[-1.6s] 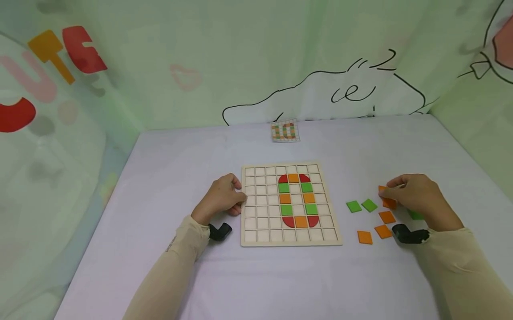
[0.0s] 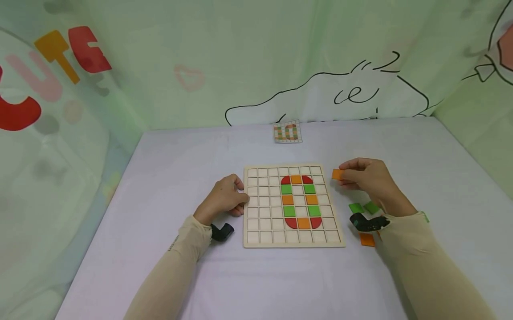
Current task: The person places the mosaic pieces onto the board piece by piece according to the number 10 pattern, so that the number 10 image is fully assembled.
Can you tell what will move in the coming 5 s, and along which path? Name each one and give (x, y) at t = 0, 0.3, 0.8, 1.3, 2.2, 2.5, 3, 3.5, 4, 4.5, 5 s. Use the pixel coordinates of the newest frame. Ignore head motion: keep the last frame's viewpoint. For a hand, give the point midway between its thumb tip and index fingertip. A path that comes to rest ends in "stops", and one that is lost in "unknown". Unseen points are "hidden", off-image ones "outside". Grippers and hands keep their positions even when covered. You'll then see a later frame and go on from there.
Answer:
orange square tile: (337, 174) (313, 174) (281, 176) (260, 178) (253, 181) stops
right hand: (350, 171) (326, 169) (294, 171) (273, 173) (266, 176) (266, 177) (278, 172) (336, 186) (366, 204) (366, 209) (365, 210)

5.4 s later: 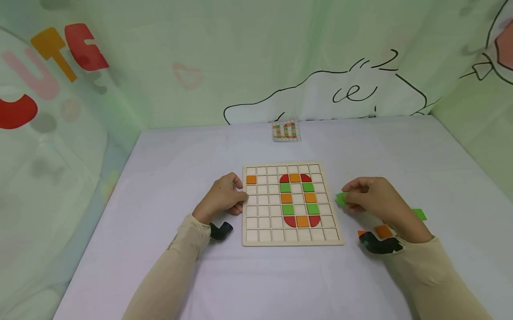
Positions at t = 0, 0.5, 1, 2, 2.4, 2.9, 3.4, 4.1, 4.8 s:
green square tile: (342, 199) (299, 178) (272, 176) (262, 178) stops
right hand: (352, 195) (313, 175) (285, 172) (275, 174) (276, 173) (309, 171) (380, 188) (399, 203) (396, 203)

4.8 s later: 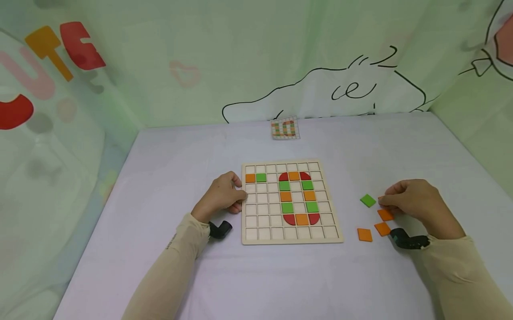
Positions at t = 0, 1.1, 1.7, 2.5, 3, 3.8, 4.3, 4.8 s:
orange square tile: (383, 201) (310, 180) (275, 183) (263, 185) stops
right hand: (395, 200) (323, 176) (288, 178) (275, 181) (275, 182) (291, 179) (356, 184) (375, 199)

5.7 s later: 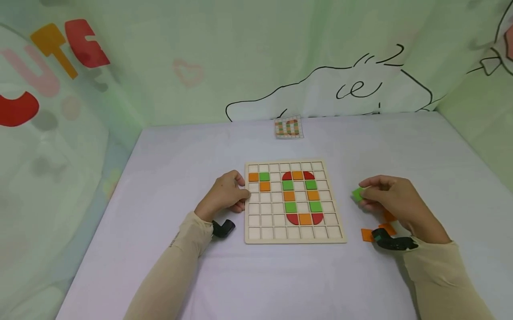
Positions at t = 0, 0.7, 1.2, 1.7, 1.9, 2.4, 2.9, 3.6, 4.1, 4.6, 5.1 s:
green square tile: (358, 195) (310, 187) (283, 190) (272, 192) (269, 193) (266, 195) stops
right hand: (370, 189) (324, 183) (297, 185) (286, 188) (283, 190) (280, 191) (281, 192) (349, 193) (399, 208) (398, 211) (397, 201)

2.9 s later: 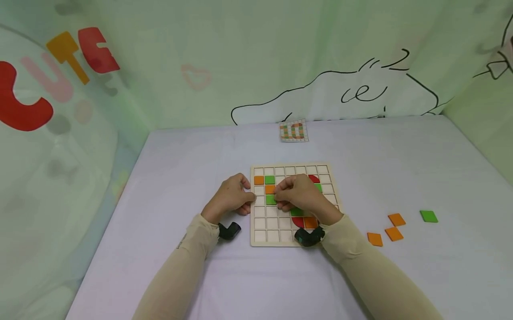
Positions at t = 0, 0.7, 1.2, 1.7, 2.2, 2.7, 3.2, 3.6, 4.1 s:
orange square tile: (397, 220) (397, 220) (397, 220) (395, 217) (394, 212) (367, 202) (323, 199) (293, 201) (276, 206)
right hand: (286, 195) (355, 197) (406, 212) (404, 215) (403, 206) (379, 198) (337, 195) (307, 198) (290, 201)

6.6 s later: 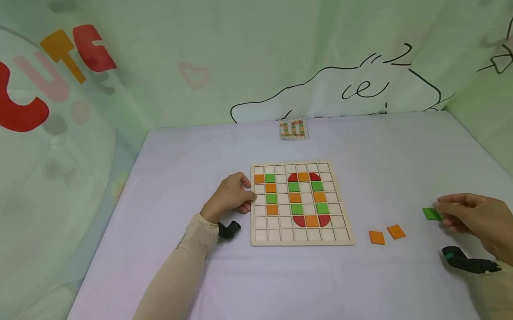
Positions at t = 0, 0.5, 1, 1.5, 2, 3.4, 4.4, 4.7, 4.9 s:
green square tile: (432, 213) (431, 213) (428, 219) (388, 210) (341, 208) (281, 217) (274, 222) stops
right hand: (443, 202) (443, 209) (435, 214) (398, 205) (354, 204) (295, 213) (288, 218) stops

